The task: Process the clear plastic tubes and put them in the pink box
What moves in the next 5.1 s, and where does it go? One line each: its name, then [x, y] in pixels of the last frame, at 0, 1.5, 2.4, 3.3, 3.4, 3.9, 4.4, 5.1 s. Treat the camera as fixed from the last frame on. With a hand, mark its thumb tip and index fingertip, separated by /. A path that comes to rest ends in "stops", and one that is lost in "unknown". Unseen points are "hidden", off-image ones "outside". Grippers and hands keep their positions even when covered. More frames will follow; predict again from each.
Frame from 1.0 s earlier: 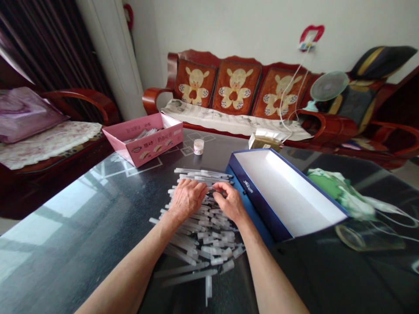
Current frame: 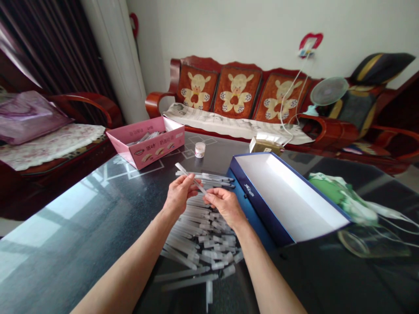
clear plastic tube: [192, 180] [206, 192] [203, 190] hidden hidden hidden hidden hidden
left hand: [196, 174]/[195, 178] [212, 192]/[210, 194] [210, 194]/[210, 196] [205, 201]/[205, 201] [205, 202]/[205, 202] [206, 201]/[205, 202] [206, 202]/[206, 203] [186, 181]/[189, 179]
right hand: [206, 195]/[205, 194] [219, 182]/[216, 184] [231, 182]/[227, 180] [217, 200]/[212, 201] [217, 202]/[212, 202] [217, 201]/[212, 202] [231, 195]/[223, 197] [224, 193]/[222, 193]

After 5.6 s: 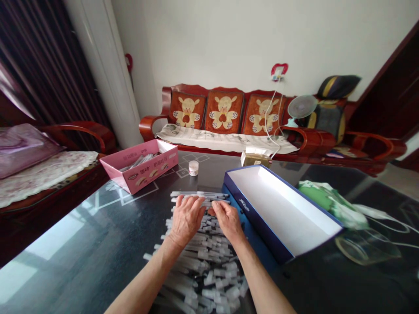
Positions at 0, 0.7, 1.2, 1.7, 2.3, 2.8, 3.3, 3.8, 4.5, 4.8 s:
clear plastic tube: [199, 201] [198, 204] [196, 205] [195, 206] [194, 207] [194, 207] [194, 208] [193, 207] [188, 208] [183, 207]
left hand: [204, 206]/[205, 199] [207, 207]/[202, 206] stops
right hand: [213, 201]/[209, 208] [211, 206]/[208, 200] [212, 205]/[210, 200] [213, 203]/[210, 201] [213, 202]/[211, 209] [212, 201]/[210, 209] [213, 201]/[211, 211] [212, 207]/[211, 206] [221, 201]/[217, 203] [221, 200]/[221, 193]

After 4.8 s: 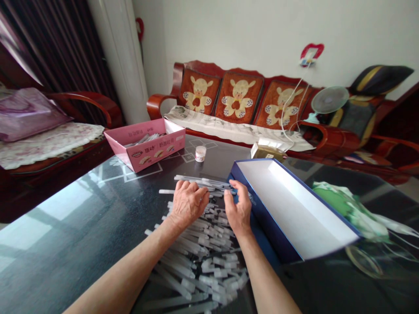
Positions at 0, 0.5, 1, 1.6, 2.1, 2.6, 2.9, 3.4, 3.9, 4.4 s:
clear plastic tube: [187, 193] [175, 185] [187, 175] [202, 188] [209, 197] [213, 198] [214, 204] [198, 191] hidden hidden
left hand: [207, 192]/[206, 193] [192, 182]/[198, 177] [186, 168]/[180, 167] [209, 193]/[208, 194] [217, 195]/[216, 201] [219, 197]/[219, 201] [224, 196]/[222, 210] [200, 194]/[202, 194] [203, 202]/[199, 208] [199, 193]/[194, 200]
right hand: [228, 191]/[229, 183] [226, 196]/[223, 195] [226, 192]/[221, 189] [235, 185]/[230, 185] [225, 187]/[219, 182] [226, 187]/[221, 187] [237, 184]/[232, 185] [216, 201]/[211, 197] [218, 204]/[210, 205] [218, 199]/[213, 197]

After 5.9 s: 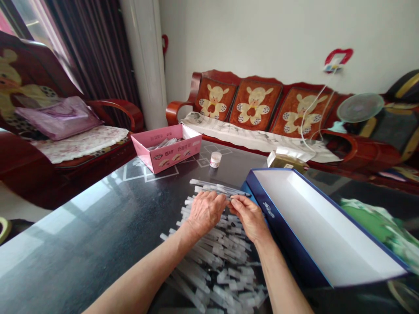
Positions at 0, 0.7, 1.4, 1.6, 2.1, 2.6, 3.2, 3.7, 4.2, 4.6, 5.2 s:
clear plastic tube: [217, 201] [209, 198] [209, 196] [209, 196] [209, 197] [210, 198] [211, 196] [198, 191] [196, 189] [191, 188] [210, 184]
left hand: [226, 202]/[222, 205] [224, 200]/[218, 201] [225, 200]/[218, 202] [224, 200]/[218, 202] [224, 201]/[217, 204] [221, 201]/[219, 201] [223, 203]/[224, 200] [215, 196]/[211, 197] [210, 195]/[213, 192] [202, 190]/[210, 187] [208, 176]/[202, 175]
right hand: [233, 200]/[231, 200] [230, 199]/[227, 199] [229, 201]/[227, 198] [231, 198]/[227, 198] [230, 197]/[226, 205] [230, 204]/[228, 201] [228, 202]/[226, 203] [239, 198]/[239, 192] [235, 201]/[230, 201] [237, 208]/[229, 203] [238, 193]/[230, 193]

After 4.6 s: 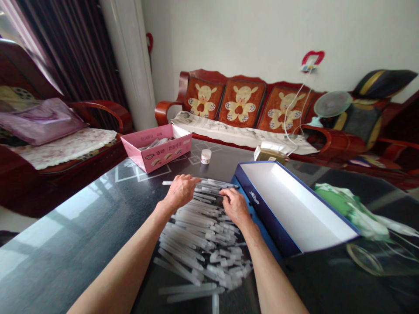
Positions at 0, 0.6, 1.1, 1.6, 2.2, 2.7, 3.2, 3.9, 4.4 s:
clear plastic tube: [183, 183] [201, 177] [205, 185] [208, 190] [212, 192] [205, 191] hidden hidden hidden
left hand: [194, 184]/[201, 181] [198, 170]/[193, 170] [207, 185]/[205, 185] [215, 189]/[211, 193] [216, 193]/[216, 194] [212, 193]/[212, 199] [210, 202]/[212, 201] [213, 265]/[223, 219] [205, 282]/[217, 235]
right hand: [227, 198]/[219, 194] [226, 184]/[220, 185] [230, 182]/[226, 186] [225, 184]/[223, 182] [222, 183]/[221, 182] [233, 182]/[230, 177] [220, 201]/[216, 197] [223, 219]/[219, 206] [223, 224]/[221, 212]

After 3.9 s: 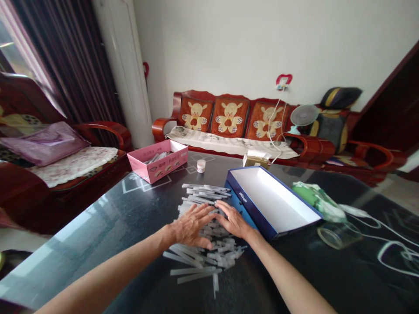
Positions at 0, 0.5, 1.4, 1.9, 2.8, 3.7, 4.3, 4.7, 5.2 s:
pile of clear plastic tubes: [204, 234] [204, 236] [205, 235] [203, 226] [204, 220] [205, 212] [208, 214] stops
left hand: [212, 248]/[218, 214] [207, 260]/[213, 226] [200, 294]/[211, 250] [202, 286]/[210, 244] [205, 263]/[212, 228] [211, 244]/[214, 217] [213, 242]/[217, 217] [213, 242]/[216, 217] [213, 233]/[217, 211]
right hand: [218, 215]/[214, 205] [219, 218]/[216, 210] [217, 277]/[215, 240] [212, 292]/[206, 252] unknown

